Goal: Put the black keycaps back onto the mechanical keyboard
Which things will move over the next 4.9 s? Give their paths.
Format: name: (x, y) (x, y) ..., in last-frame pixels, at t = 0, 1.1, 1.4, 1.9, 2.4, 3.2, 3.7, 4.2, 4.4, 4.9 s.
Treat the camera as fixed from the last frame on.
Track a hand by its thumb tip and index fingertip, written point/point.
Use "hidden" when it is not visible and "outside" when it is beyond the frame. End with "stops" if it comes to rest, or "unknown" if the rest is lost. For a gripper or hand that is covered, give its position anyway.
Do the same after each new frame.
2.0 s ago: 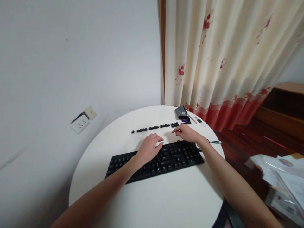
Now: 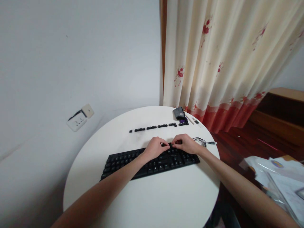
black keycap: (174, 124) (174, 124) (174, 124) (174, 124) (176, 127) (176, 145) (175, 146) hidden hidden hidden
black keycap: (176, 126) (176, 126) (176, 126) (177, 127) (179, 128) (181, 144) (180, 145) hidden hidden hidden
left hand: (169, 147)/(170, 147) (170, 151)/(171, 153) (171, 139)/(170, 141) (177, 125)/(176, 125) (177, 127)/(177, 129) (176, 146)/(177, 145) (177, 147)/(177, 148) (178, 149)/(178, 151) stops
right hand: (173, 146)/(173, 146) (173, 150)/(172, 152) (178, 138)/(177, 139) (181, 125)/(180, 125) (180, 128)/(180, 129) (181, 143)/(180, 144) (181, 146)/(179, 147) stops

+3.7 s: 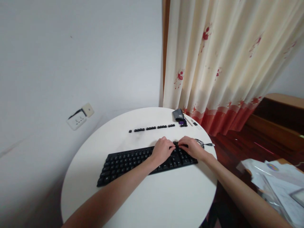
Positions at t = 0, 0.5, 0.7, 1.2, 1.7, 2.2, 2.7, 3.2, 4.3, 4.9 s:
black numpad keycap: (181, 126) (181, 126) (181, 126) (181, 126) (181, 126) (181, 126) (181, 126) (182, 124) (183, 145) (183, 145)
black numpad keycap: (183, 125) (183, 125) (183, 125) (183, 125) (183, 125) (183, 125) (183, 125) (185, 124) (186, 143) (185, 144)
left hand: (176, 148)/(176, 149) (177, 149)/(176, 152) (176, 149)/(177, 151) (176, 150)/(177, 152) (176, 150)/(177, 151) (176, 150)/(177, 150) (178, 128)/(178, 125) (181, 124)/(182, 126) (183, 144)/(184, 145) (183, 145)/(182, 149)
right hand: (179, 146)/(177, 148) (179, 147)/(177, 149) (180, 147)/(178, 149) (180, 147)/(178, 150) (181, 147)/(179, 149) (181, 147)/(179, 150) (189, 126)/(187, 124) (185, 124)/(183, 125) (187, 144)/(185, 144) (186, 145)/(183, 148)

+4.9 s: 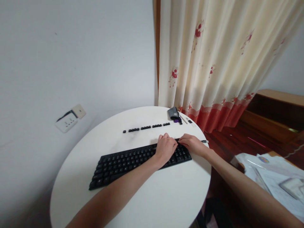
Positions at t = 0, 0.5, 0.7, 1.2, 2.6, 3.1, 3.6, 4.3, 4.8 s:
long black keycap: (181, 122) (181, 122) (181, 122) (181, 122) (181, 123) (181, 127) (185, 142) stops
left hand: (177, 144)/(176, 147) (177, 143)/(177, 145) (177, 143)/(177, 146) (175, 141)/(176, 142) (170, 142)/(171, 146) (152, 148)/(154, 153) (155, 152)/(157, 157) stops
right hand: (180, 143)/(178, 146) (180, 144)/(178, 146) (180, 144)/(178, 146) (181, 144)/(177, 145) (183, 123)/(181, 122) (181, 127)/(180, 128) (184, 142)/(182, 142) (185, 143)/(180, 143) (185, 142)/(183, 143)

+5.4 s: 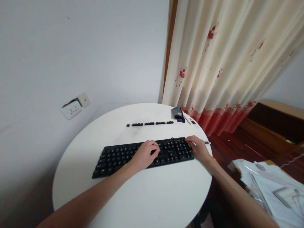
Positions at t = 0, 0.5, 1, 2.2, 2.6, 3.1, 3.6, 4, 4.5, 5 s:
left hand: (160, 149)/(161, 154) (160, 149)/(161, 154) (160, 149)/(161, 154) (159, 149)/(161, 154) (160, 149)/(161, 154) (160, 149)/(161, 154) (122, 138)/(122, 137) (105, 158)/(103, 162) (115, 142)/(114, 141) (128, 130)/(130, 126)
right hand: (189, 142)/(185, 142) (188, 141)/(185, 141) (188, 141)/(184, 141) (189, 139)/(187, 140) (188, 141)/(186, 142) (194, 145)/(185, 144) (196, 143)/(188, 140) (172, 146)/(165, 147) (148, 147)/(143, 147) (133, 127)/(132, 126)

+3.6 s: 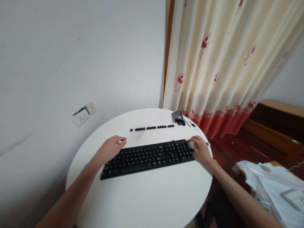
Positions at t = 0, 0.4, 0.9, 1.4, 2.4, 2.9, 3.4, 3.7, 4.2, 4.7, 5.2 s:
black Esc keycap: (131, 130) (131, 130) (131, 130) (131, 130) (128, 138) (119, 149) (119, 154) hidden hidden hidden hidden
black function keycap: (136, 129) (136, 129) (136, 129) (136, 131) (129, 149) (129, 152) (129, 152) hidden hidden hidden hidden
left hand: (126, 141)/(127, 140) (111, 161)/(109, 164) (120, 145)/(119, 144) (131, 135)/(133, 131) (128, 139)/(130, 137) (119, 150)/(121, 148) (120, 155)/(122, 153) (117, 156)/(123, 154) (108, 162)/(123, 153) (116, 159)/(124, 154) (109, 162)/(122, 153)
right hand: (195, 144)/(188, 141) (173, 148)/(166, 148) (150, 149)/(145, 149) (136, 131)/(135, 131) (127, 151)/(126, 154) (127, 154)/(126, 156) (127, 154)/(126, 156) (127, 154)/(126, 157) (127, 155)/(125, 158) (127, 155)/(127, 159) (134, 154)/(126, 155)

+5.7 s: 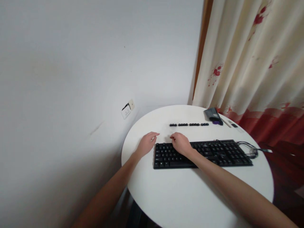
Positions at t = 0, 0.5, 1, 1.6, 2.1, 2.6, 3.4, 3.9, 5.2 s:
black function keycap: (171, 125) (171, 125) (169, 125) (166, 141) (167, 143) (167, 143) hidden hidden (167, 145)
black function keycap: (173, 125) (173, 125) (172, 125) (171, 141) (171, 142) (171, 143) hidden hidden (170, 145)
left hand: (156, 138)/(161, 135) (170, 125)/(170, 122) (169, 128)/(171, 126) (168, 143)/(168, 141) (168, 143)/(169, 143) (168, 144)/(168, 144) (170, 143)/(170, 142) (170, 143)/(170, 142) (174, 127)/(173, 123)
right hand: (174, 139)/(170, 139) (175, 124)/(174, 122) (173, 125)/(171, 126) (171, 141)/(171, 141) (170, 142)/(170, 143) (171, 143)/(170, 145) (170, 143)/(170, 144) (170, 144)/(170, 143) (182, 124)/(182, 122)

